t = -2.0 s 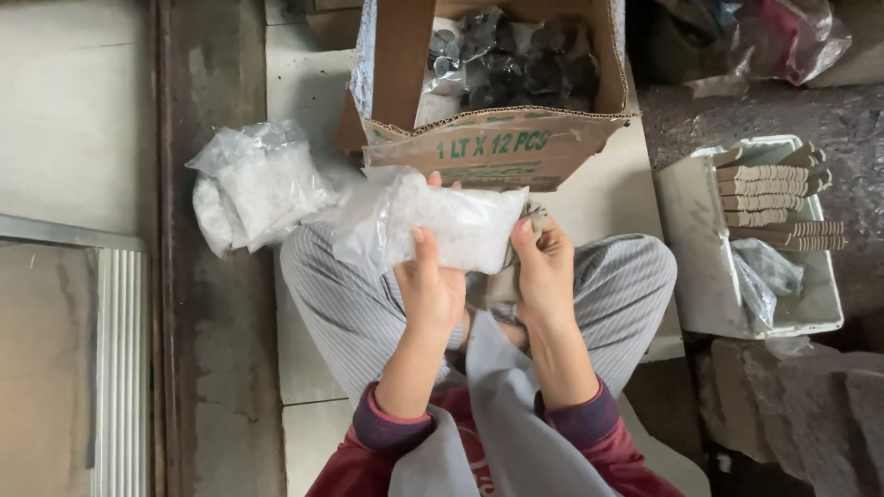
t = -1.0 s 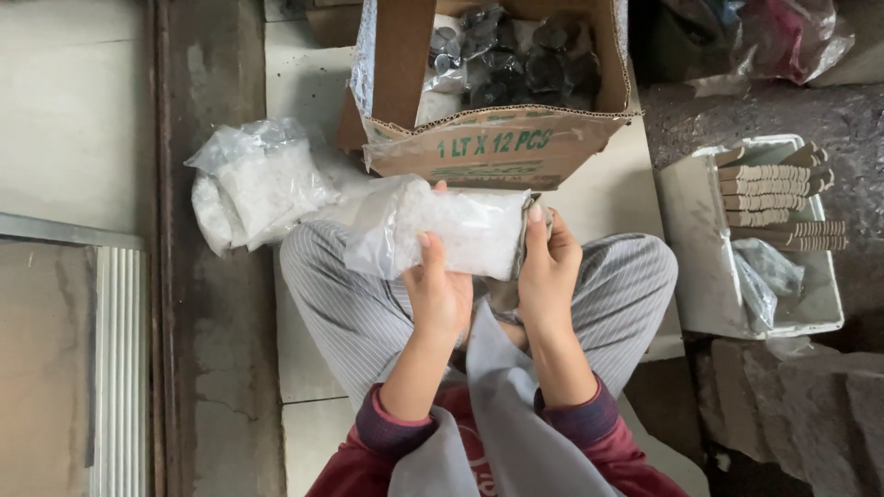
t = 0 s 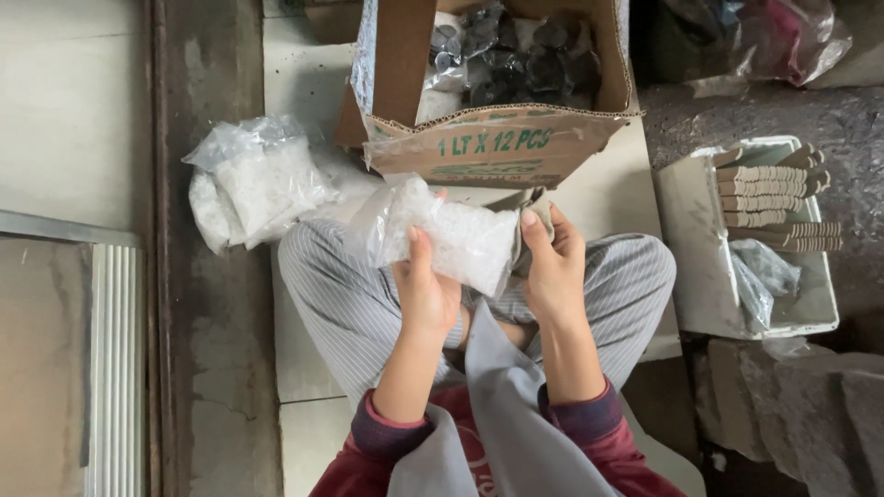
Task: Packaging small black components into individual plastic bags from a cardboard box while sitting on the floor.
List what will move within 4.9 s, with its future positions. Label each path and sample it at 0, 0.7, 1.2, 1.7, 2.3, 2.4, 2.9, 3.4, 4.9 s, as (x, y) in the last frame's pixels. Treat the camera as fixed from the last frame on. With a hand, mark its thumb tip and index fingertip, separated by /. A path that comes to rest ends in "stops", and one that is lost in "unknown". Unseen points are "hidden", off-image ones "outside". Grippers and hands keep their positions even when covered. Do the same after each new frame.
clear plastic bag of white pieces: (437, 235) (393, 220) (416, 237) (406, 233) (443, 242) (452, 232) (448, 215) (474, 237) (478, 277)
olive-beige wiping cloth: (530, 224) (485, 272) (505, 252) (494, 268) (522, 228) (524, 210) (497, 237) (537, 240) (498, 222)
left hand: (415, 217)/(424, 195) (409, 212)/(385, 183) (427, 227)/(401, 205) (413, 227)/(395, 207) (481, 253)/(451, 213) (492, 252)/(450, 194) (481, 258)/(458, 188) (474, 208)/(478, 199) (500, 225)/(479, 262)
right hand: (526, 212)/(519, 209) (492, 262)/(500, 246) (504, 233)/(506, 235) (496, 256)/(497, 254) (526, 218)/(519, 188) (541, 225)/(533, 190) (493, 261)/(488, 217) (580, 235)/(583, 218) (507, 224)/(504, 169)

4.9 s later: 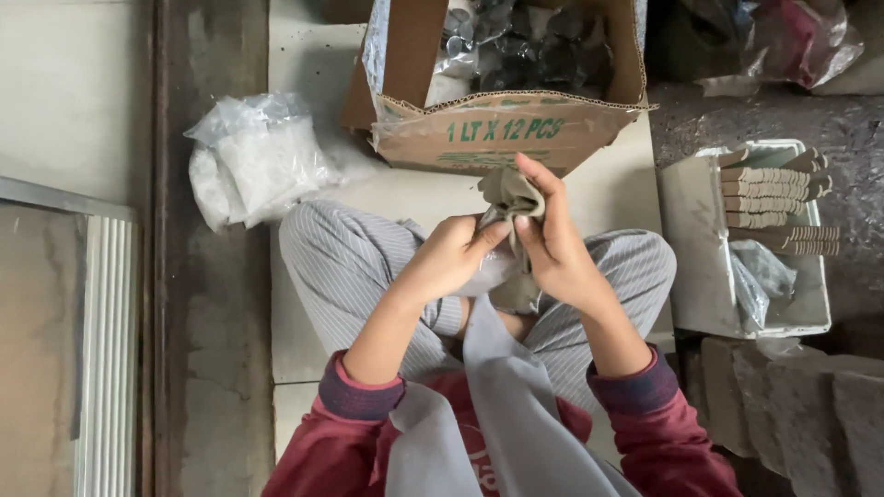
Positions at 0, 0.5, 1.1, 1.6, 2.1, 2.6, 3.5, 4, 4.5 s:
clear plastic bag of white pieces: (489, 265) (484, 265) (487, 254) (485, 249) (479, 258) (493, 250) (487, 249) (477, 267) (423, 222)
olive-beige wiping cloth: (514, 210) (520, 199) (533, 224) (525, 204) (515, 236) (603, 181) (519, 209) (585, 206) (454, 222)
left hand: (515, 213)/(490, 251) (511, 201)/(506, 238) (501, 188)/(475, 235) (494, 188)/(474, 233) (499, 197)/(487, 230) (476, 193)/(470, 250) (461, 207)/(501, 196) (451, 206)/(475, 238) (465, 176)/(409, 123)
right hand: (523, 213)/(524, 156) (524, 208)/(541, 145) (536, 219)/(538, 174) (527, 214)/(529, 152) (526, 235)/(516, 195) (620, 168)/(645, 117) (521, 194)/(526, 185) (607, 206)/(591, 203) (455, 276)/(440, 242)

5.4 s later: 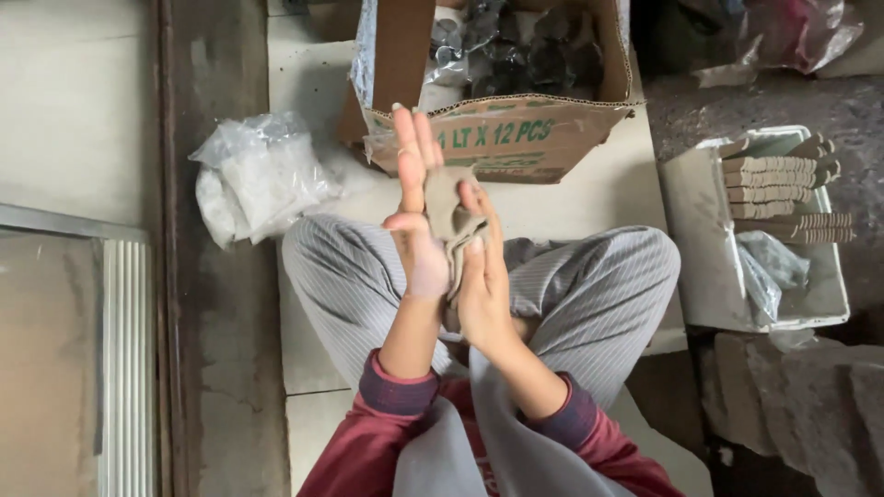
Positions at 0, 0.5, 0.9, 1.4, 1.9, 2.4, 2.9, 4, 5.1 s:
clear plastic bag of white pieces: (428, 269) (436, 252) (459, 223) (422, 213) (422, 163) (444, 178) (442, 176) (429, 199) (443, 254)
olive-beige wiping cloth: (453, 218) (483, 237) (538, 224) (547, 289) (415, 232) (441, 229) (448, 264) (466, 286) (491, 291)
left hand: (395, 218)/(412, 149) (352, 184)/(397, 227) (462, 257)/(438, 221) (382, 225)/(418, 167) (427, 204)/(461, 184) (438, 199)/(469, 181) (440, 201)/(473, 180) (408, 218)/(460, 180) (411, 297)/(470, 187)
right hand: (478, 237)/(470, 190) (491, 207)/(482, 206) (571, 216)/(555, 199) (591, 284)/(562, 281) (433, 281)/(420, 222) (469, 228)/(465, 164) (487, 278)/(471, 224) (472, 314)/(483, 248) (505, 273)/(497, 203)

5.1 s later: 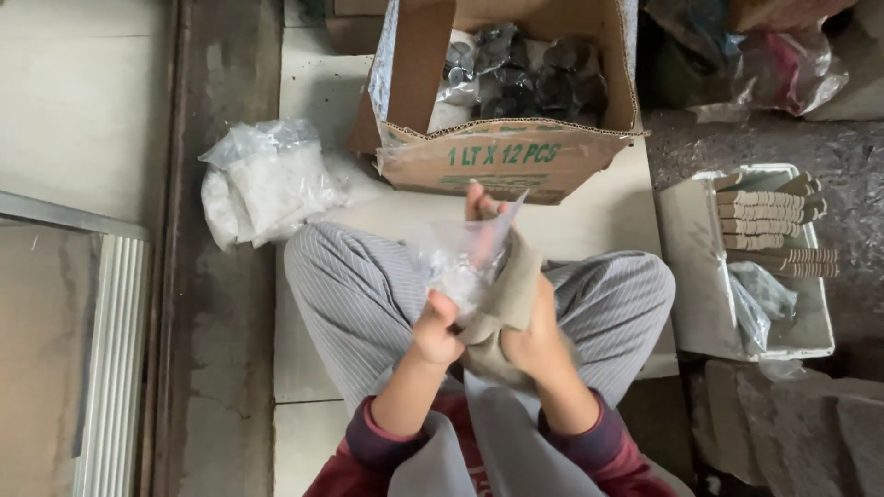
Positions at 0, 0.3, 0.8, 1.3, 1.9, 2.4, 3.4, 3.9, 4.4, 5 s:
clear plastic bag of white pieces: (460, 262) (426, 240) (289, 164) (218, 175) (218, 185) stops
olive-beige wiping cloth: (506, 301) (478, 292) (343, 225) (243, 214) (460, 256) (492, 265) (492, 265) (492, 265) (492, 265) (565, 244)
clear plastic bag of white pieces: (449, 117) (449, 117) (449, 117) (449, 117) (449, 117) (449, 117) (450, 141) (525, 48) (457, 270) (444, 233)
left hand: (428, 303)/(487, 199) (396, 232)/(439, 207) (294, 220)/(274, 207) (234, 212)/(217, 209) (380, 212)/(363, 185) (473, 139)/(469, 112) (463, 153)/(479, 161) (480, 148)/(450, 93) (453, 263)/(432, 240) (399, 196)/(438, 184)
right hand: (516, 285)/(510, 217) (489, 293)/(496, 249) (360, 229)/(358, 216) (262, 217)/(270, 210) (490, 272)/(491, 248) (549, 178)/(531, 175) (458, 122)/(466, 127) (563, 54)/(576, 33) (500, 244)/(499, 247) (607, 247)/(605, 242)

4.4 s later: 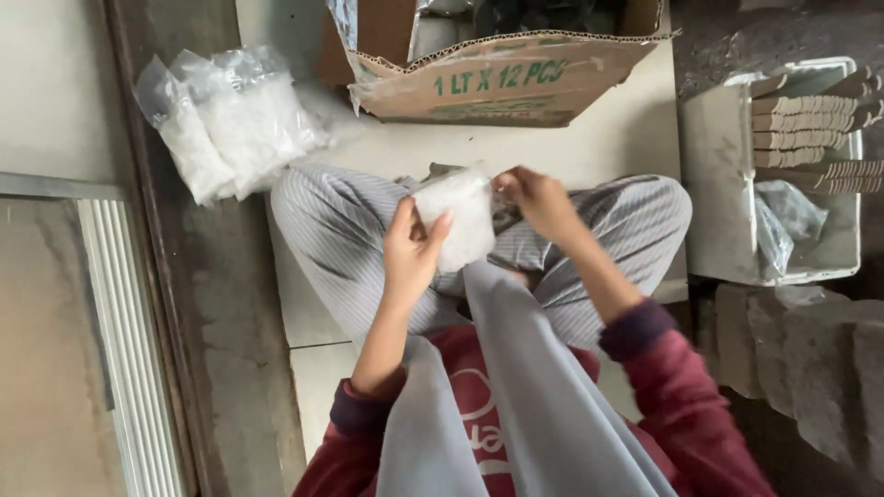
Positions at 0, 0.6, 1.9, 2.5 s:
olive-beige wiping cloth: (500, 210) (573, 195) (475, 76) (449, 149)
clear plastic bag of white pieces: (457, 218) (436, 190) (457, 207) hidden
left hand: (451, 215)/(426, 189) (377, 156)/(423, 134) (432, 188)/(464, 151) (392, 173)/(448, 132)
right hand: (503, 186)/(502, 188) (621, 199)/(619, 191) (467, 145)/(450, 77) (440, 232)/(431, 173)

